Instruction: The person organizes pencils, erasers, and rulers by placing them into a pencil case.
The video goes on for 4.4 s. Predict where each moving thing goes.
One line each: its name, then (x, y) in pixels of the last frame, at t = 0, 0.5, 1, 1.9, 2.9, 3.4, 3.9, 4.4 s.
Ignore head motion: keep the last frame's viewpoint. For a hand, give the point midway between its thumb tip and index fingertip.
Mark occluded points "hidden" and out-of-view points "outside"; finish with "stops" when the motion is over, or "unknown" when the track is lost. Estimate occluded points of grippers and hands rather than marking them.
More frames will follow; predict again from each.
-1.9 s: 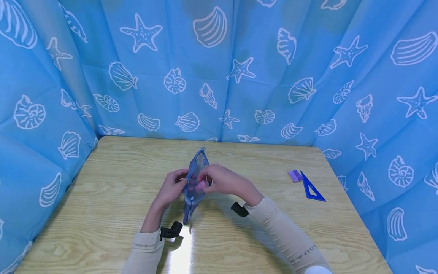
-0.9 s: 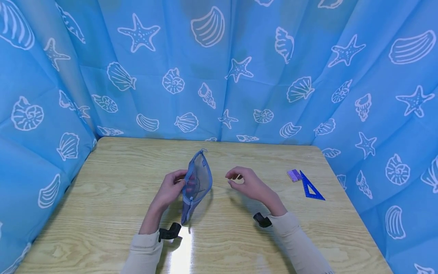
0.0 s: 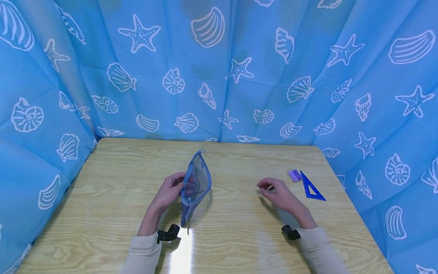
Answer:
light purple eraser: (292, 176) (292, 176) (292, 176) (287, 178) (283, 176) (280, 175) (276, 176) (269, 178)
right hand: (261, 186) (281, 179) (293, 176) (288, 178) (283, 176) (280, 174) (276, 176) (269, 178)

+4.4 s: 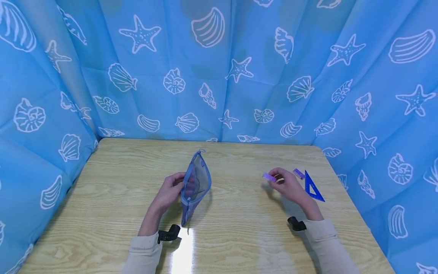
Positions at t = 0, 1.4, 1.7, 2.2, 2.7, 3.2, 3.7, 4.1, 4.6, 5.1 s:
light purple eraser: (270, 177) (245, 177) (238, 175) (231, 170) (225, 168) (215, 166) (208, 167) (205, 166) (202, 165) (200, 173)
right hand: (270, 178) (246, 177) (240, 175) (233, 171) (227, 169) (218, 169) (213, 169) (210, 168) (206, 167) (211, 164)

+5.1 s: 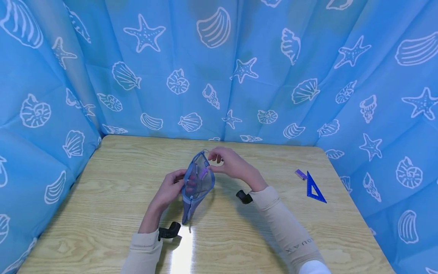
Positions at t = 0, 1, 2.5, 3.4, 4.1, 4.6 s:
dark purple eraser: (301, 175) (301, 175) (301, 175) (301, 175) (298, 173) (292, 171)
right hand: (213, 164) (275, 177) (303, 172) (300, 174) (297, 172) (292, 171)

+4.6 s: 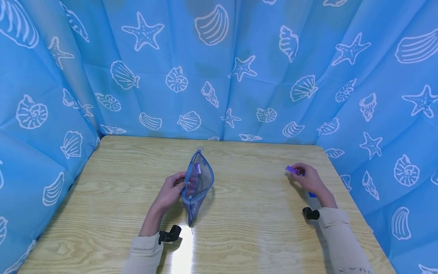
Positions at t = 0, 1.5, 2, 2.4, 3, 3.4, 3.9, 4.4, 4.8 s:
dark purple eraser: (292, 170) (272, 167) (262, 168) (246, 171) (217, 174) (209, 177) (205, 178) (201, 187) (197, 194)
right hand: (292, 170) (271, 166) (263, 169) (245, 170) (218, 174) (212, 177) (208, 179) (206, 181) (218, 174)

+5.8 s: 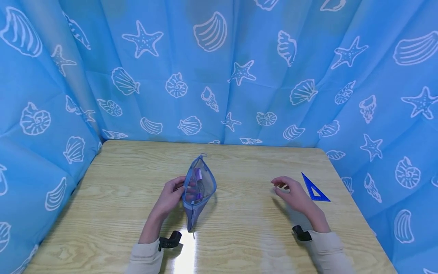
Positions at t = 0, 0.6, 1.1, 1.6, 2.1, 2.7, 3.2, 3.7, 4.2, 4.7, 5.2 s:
blue triangle ruler: (314, 191) (313, 188) (313, 189) (312, 190) (311, 192) (309, 192) (309, 192) (307, 193) (299, 194) (288, 193) (278, 191)
right hand: (274, 184) (308, 185) (312, 187) (313, 187) (312, 188) (311, 188) (311, 186) (309, 185) (301, 186) (291, 184) (281, 181)

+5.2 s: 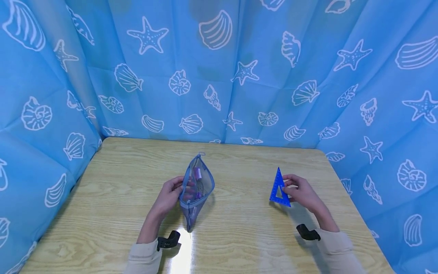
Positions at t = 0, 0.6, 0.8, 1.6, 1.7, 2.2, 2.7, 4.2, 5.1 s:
blue triangle ruler: (279, 191) (268, 192) (264, 191) (240, 190) (237, 188) (225, 180) (212, 184) (203, 188) (199, 191)
right hand: (282, 181) (272, 180) (269, 180) (245, 179) (242, 178) (230, 170) (217, 173) (207, 175) (205, 179)

